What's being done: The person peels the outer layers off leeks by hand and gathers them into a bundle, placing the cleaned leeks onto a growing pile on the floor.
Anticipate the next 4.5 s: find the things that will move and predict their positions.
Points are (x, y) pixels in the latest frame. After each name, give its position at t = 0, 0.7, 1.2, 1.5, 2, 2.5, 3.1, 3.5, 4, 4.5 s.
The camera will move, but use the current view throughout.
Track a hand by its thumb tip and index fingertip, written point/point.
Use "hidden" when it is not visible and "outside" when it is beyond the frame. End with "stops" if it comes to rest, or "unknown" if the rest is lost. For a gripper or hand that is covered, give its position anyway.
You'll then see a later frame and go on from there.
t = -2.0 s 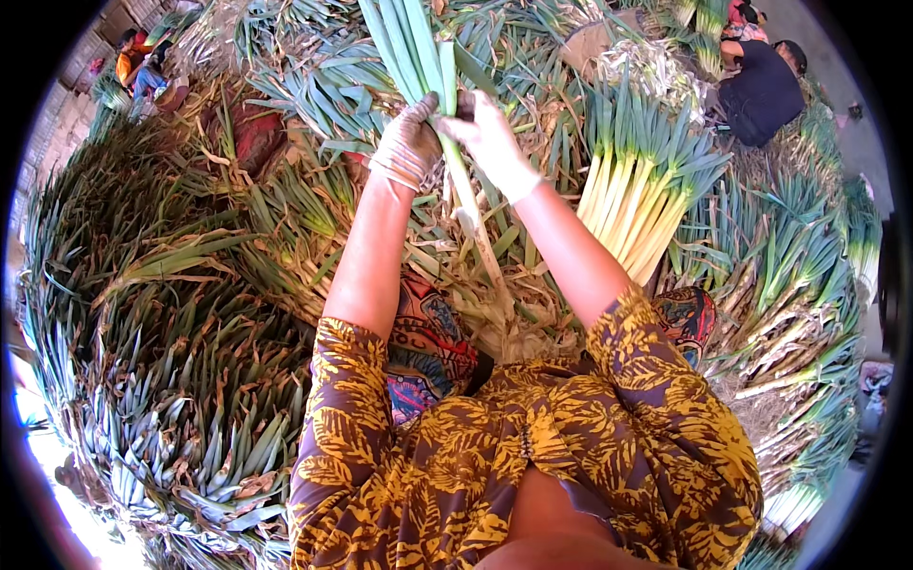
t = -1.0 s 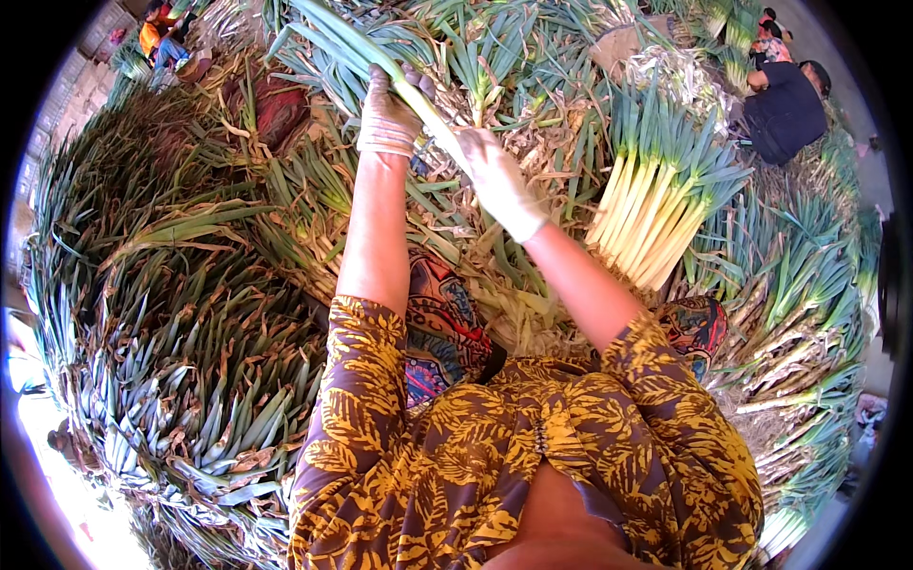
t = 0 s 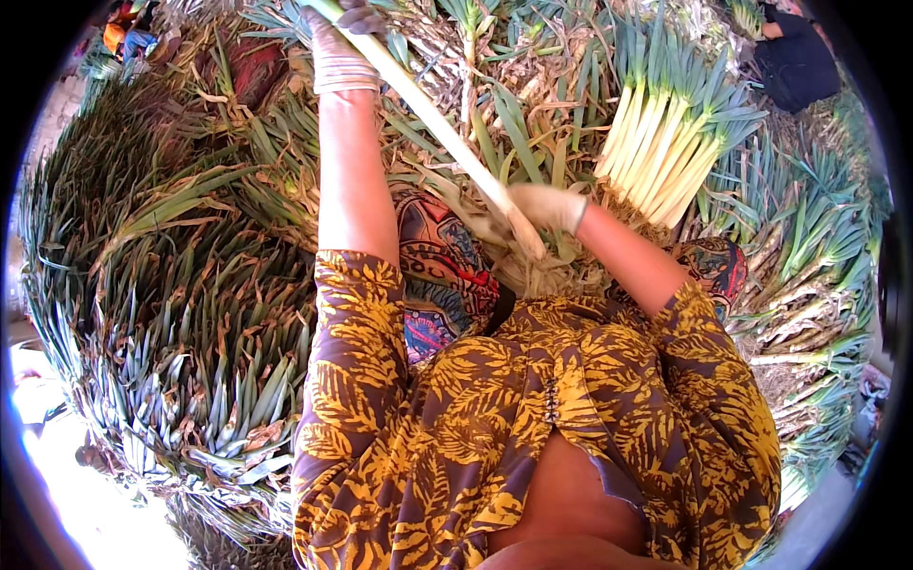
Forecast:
long leek with green leaves: (399, 80) (404, 62) (363, 48) (409, 15) (410, 19) (396, 67) (352, 58) (673, 45) (677, 110) (684, 107)
left hand: (289, 12)/(335, 1) (311, 1)/outside (283, 25)/outside outside outside (292, 12)/outside (287, 17)/outside (573, 28)/(574, 22) (557, 64)/(563, 58) (557, 72)/(559, 66)
right hand: (489, 214)/(487, 221) (525, 157)/(506, 163) (529, 199)/(523, 181) (468, 82)/(474, 67) (466, 72)/(459, 76) (545, 184)/(548, 176) (522, 235)/(533, 197) (604, 163)/(618, 140) (607, 186)/(627, 178) (601, 178)/(611, 177)

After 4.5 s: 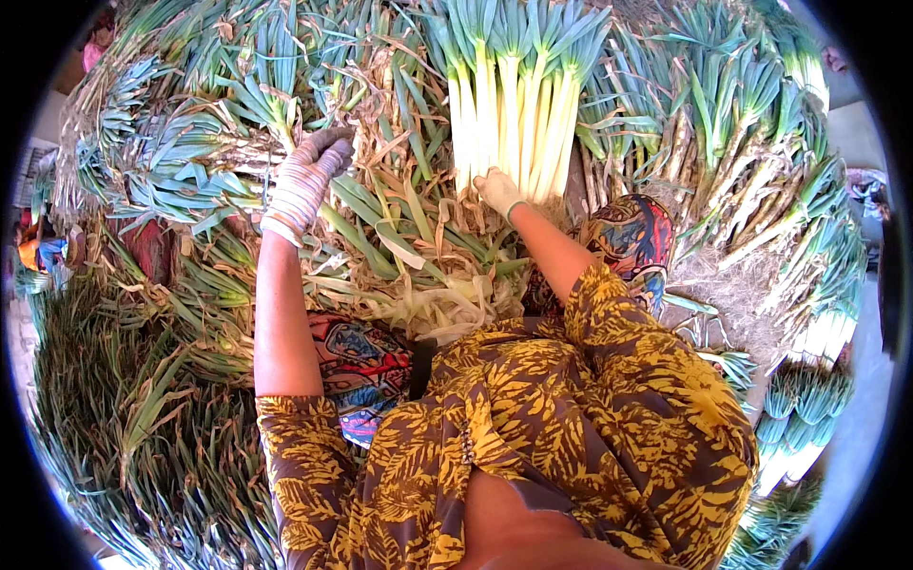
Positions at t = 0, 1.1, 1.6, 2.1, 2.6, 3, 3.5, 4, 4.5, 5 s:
thick leek with fanned leaves: (285, 135) (285, 135) (288, 140) (291, 144) (292, 149) (261, 171) (264, 164) (269, 190) (259, 214) (246, 220)
small thin leek: (502, 121) (698, 374) hidden hidden hidden hidden hidden hidden hidden hidden
left hand: (346, 144)/(351, 133) (367, 185)/(370, 184) (282, 129)/(291, 122) (229, 171)/(221, 164) (253, 169)/(245, 160) (250, 147)/(261, 144) (210, 169)/(242, 158) (194, 170)/(208, 153) (168, 201)/(181, 184) (172, 209)/(186, 197)
right hand: (477, 181)/(488, 173) (696, 370)/(693, 377) (729, 239)/(725, 234) (319, 190)/(320, 185) (313, 181)/(315, 171) (326, 224)/(323, 219) (325, 228)/(324, 222) (277, 194)/(285, 187) (405, 240)/(389, 225) (318, 261)/(318, 258)

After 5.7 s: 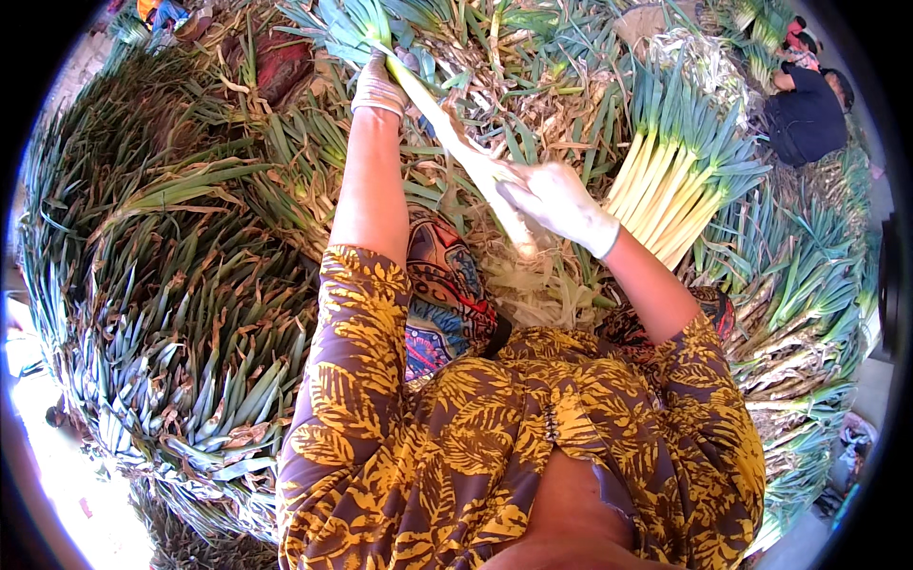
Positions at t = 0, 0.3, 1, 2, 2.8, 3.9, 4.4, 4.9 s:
thick leek with fanned leaves: (432, 114) (422, 121) (431, 129) (396, 102) (406, 90) (425, 42) (533, 113) (589, 95)
long pale strip of leek skin: hidden hidden hidden (641, 191) (558, 187) (512, 188) stops
left hand: (375, 41)/(394, 44) (352, 39)/(371, 42) (358, 57)/(371, 59) (316, 72)/(333, 67) (337, 21)/(361, 14) (476, 22)/(468, 7) (487, 5)/(505, 16) (590, 57)/(595, 59)
right hand: (501, 186)/(509, 181) (549, 298)/(553, 290) (523, 225)/(510, 221) (780, 271)/(759, 267) (576, 159)/(570, 131) (779, 416)/(777, 414) (740, 375)/(752, 364) (598, 239)/(610, 219)

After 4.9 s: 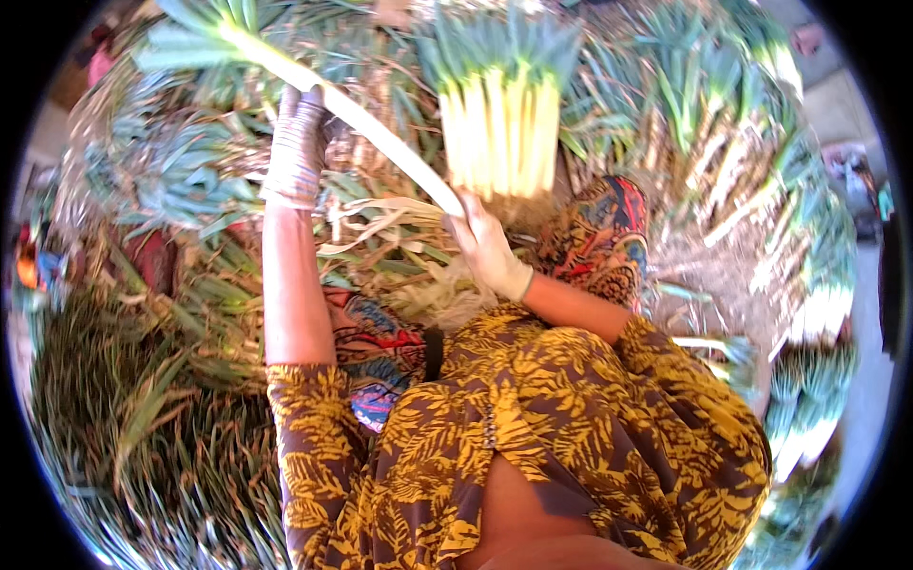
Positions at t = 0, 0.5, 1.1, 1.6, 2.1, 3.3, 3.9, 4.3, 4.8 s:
thick leek with fanned leaves: (347, 111) (553, 85) (549, 108) (550, 97) hidden hidden hidden hidden hidden
small thin leek: hidden hidden hidden (536, 114) (600, 73) hidden hidden hidden hidden
long pale strip of leek skin: (378, 221) (378, 221) (378, 221) (378, 221) (378, 221) (378, 221) (361, 267) (379, 250) (379, 250)
left hand: (312, 86)/(324, 79) (368, 132)/(374, 120) (345, 135)/(351, 121) (304, 149)/(310, 133) (314, 144)/(320, 136) (221, 147)/(225, 140) (233, 174)/(229, 165) (246, 162)/(245, 154) (325, 159)/(321, 162)
right hand: (451, 221)/(452, 193) (527, 169)/(537, 164) (522, 198)/(537, 207) (523, 171)/(535, 179) (600, 121)/(592, 122) (433, 159)/(421, 152) (372, 271)/(361, 253) (338, 211)/(340, 194) (358, 99)/(366, 97)

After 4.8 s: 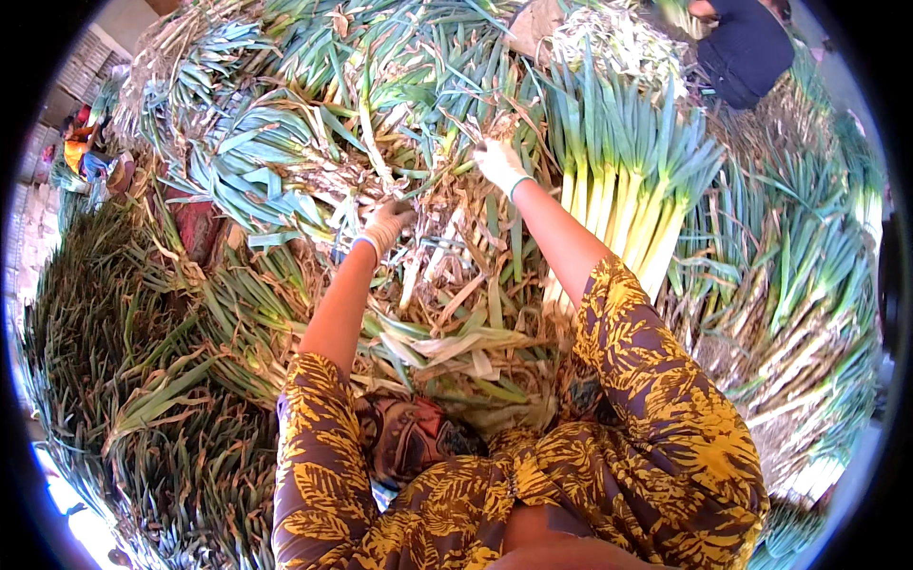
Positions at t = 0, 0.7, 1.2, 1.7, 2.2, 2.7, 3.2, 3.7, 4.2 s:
bundle of unpeeled leeks: (459, 164) (466, 174) (458, 159) (327, 104) (343, 105) (377, 105) (375, 151) (374, 155) (383, 157)
knotted green leaf tie: hidden hidden hidden hidden (362, 154) (399, 154) (422, 211) (424, 203) (400, 219)
left hand: (421, 211)/(413, 207) (444, 260)/(411, 239) (441, 269)/(411, 248) (344, 248)/(324, 223) (350, 183)/(325, 167) (380, 161)/(349, 149) (411, 218)/(422, 222) (415, 237)/(410, 235) (375, 195)/(389, 203)
right hand: (478, 155)/(486, 153) (502, 117)/(508, 115) (484, 85)/(486, 91) outside (370, 112)/(396, 91) (424, 115)/(428, 100) (386, 160)/(388, 138) (394, 166)/(398, 134) (403, 209)/(401, 205)

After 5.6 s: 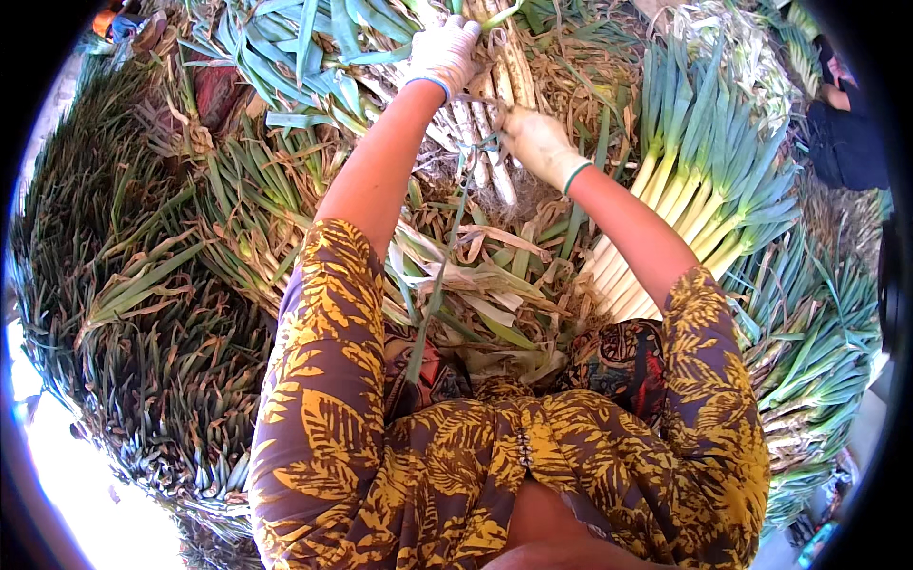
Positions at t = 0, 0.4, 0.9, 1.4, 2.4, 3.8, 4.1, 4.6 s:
bundle of unpeeled leeks: (471, 50) (466, 49) (436, 15) (432, 23) stops
knotted green leaf tie: (482, 145) (591, 108) (689, 8) hidden hidden hidden hidden hidden
thin green leaf tie: hidden hidden outside outside outside (674, 345) (718, 395) hidden
left hand: (472, 56)/(471, 31) (474, 63)/(466, 35) (467, 74)/(461, 47) outside outside (371, 235)/(383, 218) (368, 251)/(374, 235) (361, 223)/(365, 209)
right hand: (506, 140)/(507, 132) (613, 116)/(611, 123) (711, 14)/(694, 2) outside outside (714, 299)/(701, 289) (716, 430)/(720, 426) (534, 474)/(539, 472)

